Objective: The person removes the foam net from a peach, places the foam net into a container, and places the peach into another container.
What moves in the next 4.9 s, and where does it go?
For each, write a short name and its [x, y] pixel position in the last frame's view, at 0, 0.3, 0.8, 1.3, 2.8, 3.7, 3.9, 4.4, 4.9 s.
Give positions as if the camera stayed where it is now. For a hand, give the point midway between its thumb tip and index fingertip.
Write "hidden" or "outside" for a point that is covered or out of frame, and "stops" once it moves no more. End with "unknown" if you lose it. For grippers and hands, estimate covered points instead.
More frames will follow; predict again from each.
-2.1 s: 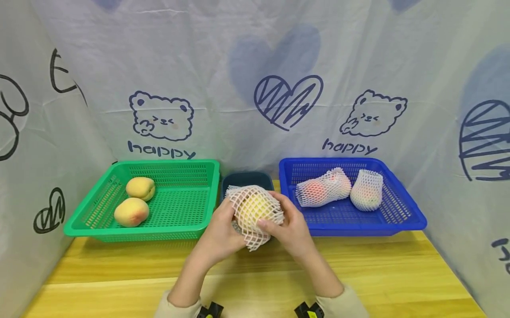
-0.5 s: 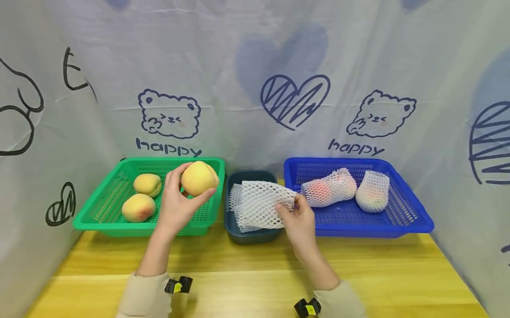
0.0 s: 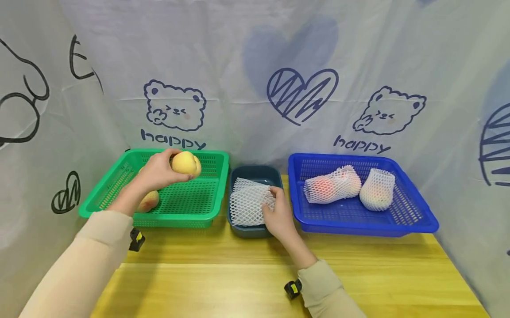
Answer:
yellow peach: [186, 165] [175, 173] [173, 177] [174, 180] [171, 176] stops
left hand: [189, 165] [178, 171] [177, 176] [177, 178] [201, 192] [206, 215] stops
right hand: [265, 194] [264, 194] [257, 203] [251, 209] [252, 208] [271, 200] [291, 188] [314, 162] [309, 180]

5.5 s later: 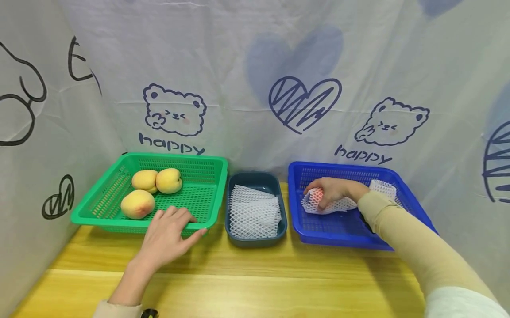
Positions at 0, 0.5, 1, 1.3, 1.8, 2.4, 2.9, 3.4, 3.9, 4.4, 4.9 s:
red peach: [318, 199] [317, 191] [317, 182] [315, 185] [300, 208] [269, 253] [260, 271] stops
white foam net: [320, 203] [319, 196] [317, 190] [314, 194] [299, 217] [267, 261] [256, 275] [253, 274] [261, 273] stops
right hand: [307, 200] [305, 192] [303, 183] [300, 183] [284, 203] [257, 247] [250, 267] [245, 261] [257, 247] [303, 225] [318, 230]

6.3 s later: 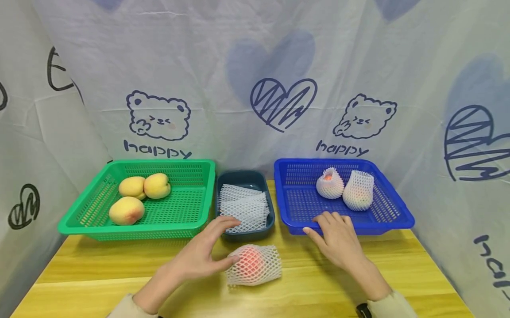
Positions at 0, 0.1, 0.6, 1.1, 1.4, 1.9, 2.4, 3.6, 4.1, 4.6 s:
red peach: [249, 263] [249, 263] [249, 263] [249, 264] [248, 264] [247, 249] [242, 219] [243, 219] [250, 213] [257, 203]
white foam net: [254, 265] [254, 265] [255, 265] [254, 266] [254, 266] [254, 250] [248, 219] [248, 214] [253, 211] [260, 203]
left hand: [239, 235] [245, 241] [255, 255] [254, 258] [252, 258] [251, 244] [244, 215] [248, 216] [250, 209] [226, 196]
right hand: [305, 222] [305, 222] [305, 222] [305, 222] [305, 222] [304, 221] [304, 222] [252, 202] [254, 202] [263, 198]

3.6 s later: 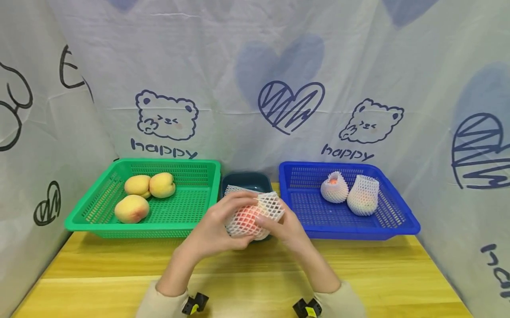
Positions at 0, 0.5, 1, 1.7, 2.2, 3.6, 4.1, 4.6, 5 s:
red peach: [249, 220] [256, 214] [263, 204] [257, 208] [254, 210] [223, 199] [173, 190] [160, 194] [159, 199]
white foam net: [254, 216] [259, 212] [266, 205] [258, 211] [256, 214] [278, 199] [261, 202] [246, 210] [244, 213]
left hand: [254, 217] [257, 211] [233, 197] [250, 209] [254, 215] [228, 196] [180, 186] [167, 189] [165, 194]
right hand: [258, 204] [260, 204] [269, 200] [261, 202] [256, 204] [284, 192] [271, 195] [257, 199] [253, 201]

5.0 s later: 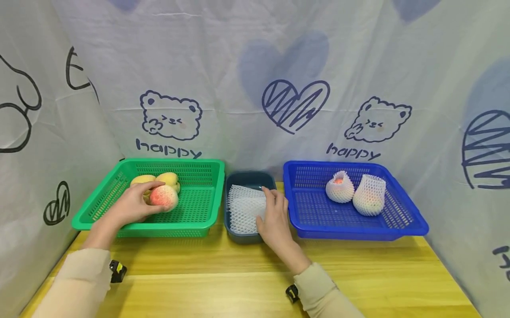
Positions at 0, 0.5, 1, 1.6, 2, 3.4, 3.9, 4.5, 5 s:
left hand: [170, 194] [169, 195] [171, 201] [170, 200] [168, 193] [187, 224] stops
right hand: [258, 201] [251, 209] [247, 218] [247, 221] [246, 220] [304, 193] [329, 161] [328, 178] [323, 190]

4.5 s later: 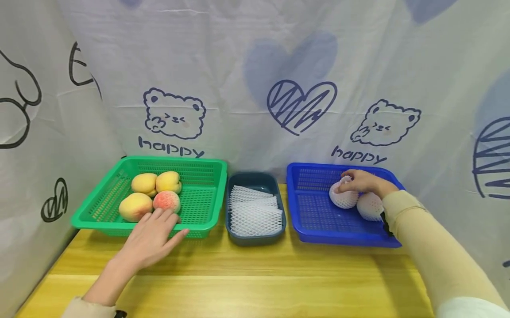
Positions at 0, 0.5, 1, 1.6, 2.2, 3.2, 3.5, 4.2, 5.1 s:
peach wrapped in foam net: [343, 194] [343, 194] [343, 195] [344, 190] [342, 184] [295, 238] [281, 258] [276, 275] [266, 273]
right hand: [332, 181] [327, 193] [326, 190] [328, 183] [327, 177] [290, 232] [277, 252] [269, 267] [284, 240]

